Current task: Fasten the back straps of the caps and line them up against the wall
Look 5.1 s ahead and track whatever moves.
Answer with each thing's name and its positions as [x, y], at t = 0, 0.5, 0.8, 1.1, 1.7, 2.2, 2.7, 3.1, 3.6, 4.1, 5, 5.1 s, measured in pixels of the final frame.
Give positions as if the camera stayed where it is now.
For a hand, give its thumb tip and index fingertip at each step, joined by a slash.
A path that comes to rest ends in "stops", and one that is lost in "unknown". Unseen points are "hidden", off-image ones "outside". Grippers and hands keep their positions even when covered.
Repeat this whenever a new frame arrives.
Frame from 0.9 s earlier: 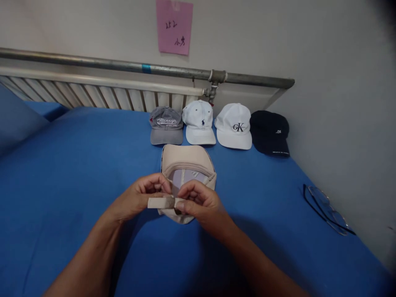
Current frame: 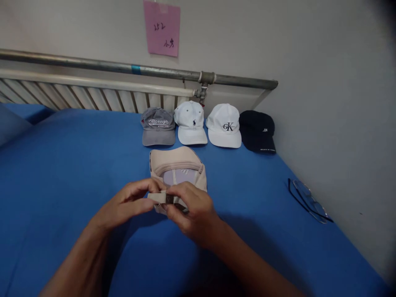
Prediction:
beige baseball cap: [178, 178] [177, 178] [177, 179] [174, 179] [172, 185] [170, 187] [170, 188] [169, 189] [168, 189] [174, 187] stops
left hand: [152, 197]/[154, 204] [151, 205]/[141, 215] [152, 205]/[140, 215] [151, 197]/[156, 199] [148, 209]/[160, 193] [149, 206]/[142, 209] [149, 212]/[141, 214] [146, 218]/[138, 220] [148, 220]/[139, 222] [150, 200]/[161, 188] [157, 204]/[162, 204] [158, 202]/[161, 205]
right hand: [166, 204]/[163, 196] [172, 207]/[168, 204] [173, 206]/[169, 204] [172, 210]/[167, 206] [158, 209]/[169, 200] [158, 214]/[162, 203] [154, 224]/[158, 221] [153, 227]/[160, 224] [155, 220]/[161, 223] [168, 198]/[173, 205] [166, 209]/[154, 199] [165, 207]/[159, 205]

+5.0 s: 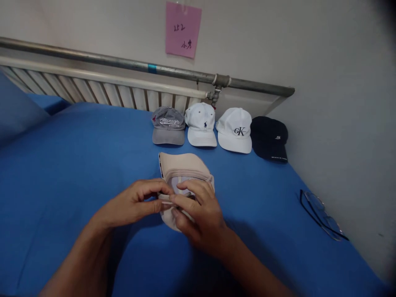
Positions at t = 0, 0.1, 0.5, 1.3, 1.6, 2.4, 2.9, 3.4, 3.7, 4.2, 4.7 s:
left hand: [170, 203]/[175, 203] [172, 201]/[174, 204] [169, 221]/[169, 219] [175, 206]/[181, 201] [175, 204]/[180, 193] [175, 204]/[176, 193] [175, 206]/[175, 195] [175, 206]/[176, 196] [176, 204]/[175, 196] stops
right hand: [180, 209]/[169, 198] [179, 206]/[173, 204] [183, 208]/[181, 211] [191, 204]/[189, 208] [193, 200]/[192, 208] [186, 206]/[191, 213] [188, 208]/[189, 216] [184, 210]/[181, 217] [177, 213]/[183, 204] [182, 211]/[181, 201] [181, 206]/[181, 201]

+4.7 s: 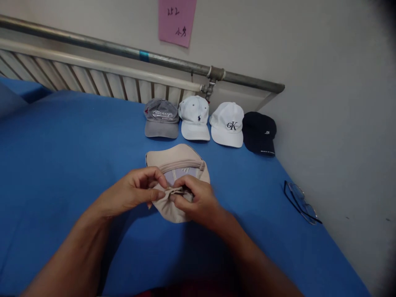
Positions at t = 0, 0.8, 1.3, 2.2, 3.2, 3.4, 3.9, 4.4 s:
beige baseball cap: [178, 177] [181, 180] [185, 191] [209, 248] outside outside outside outside
left hand: [167, 193]/[165, 188] [170, 194]/[174, 201] [174, 220]/[166, 213] outside/[188, 268] outside outside outside outside
right hand: [174, 197]/[174, 192] [181, 198]/[182, 199] [181, 210]/[178, 205] [196, 282]/[191, 266] outside outside outside outside

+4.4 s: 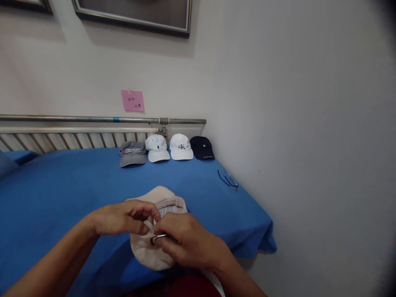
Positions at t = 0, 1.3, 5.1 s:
beige baseball cap: [157, 223] [158, 226] [126, 236]
right hand: [157, 243]/[153, 239] [166, 230]/[159, 231] [160, 222]/[156, 218]

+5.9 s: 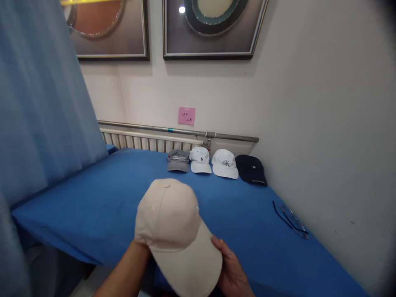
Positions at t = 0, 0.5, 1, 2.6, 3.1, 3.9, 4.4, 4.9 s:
beige baseball cap: [176, 232] [169, 206] [188, 175] [203, 187] [208, 197] [197, 189] [198, 192] [202, 192]
right hand: [209, 238]/[202, 234] [200, 219]/[195, 213] [203, 189]/[204, 189] [226, 176]/[214, 177] unknown

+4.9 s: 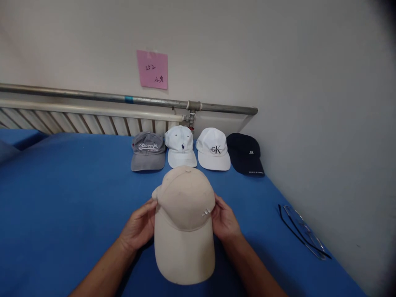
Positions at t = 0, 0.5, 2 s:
beige baseball cap: [184, 221] [183, 221] [174, 214]
right hand: [210, 194]/[210, 190] [208, 194]/[209, 191] [182, 222]/[178, 203]

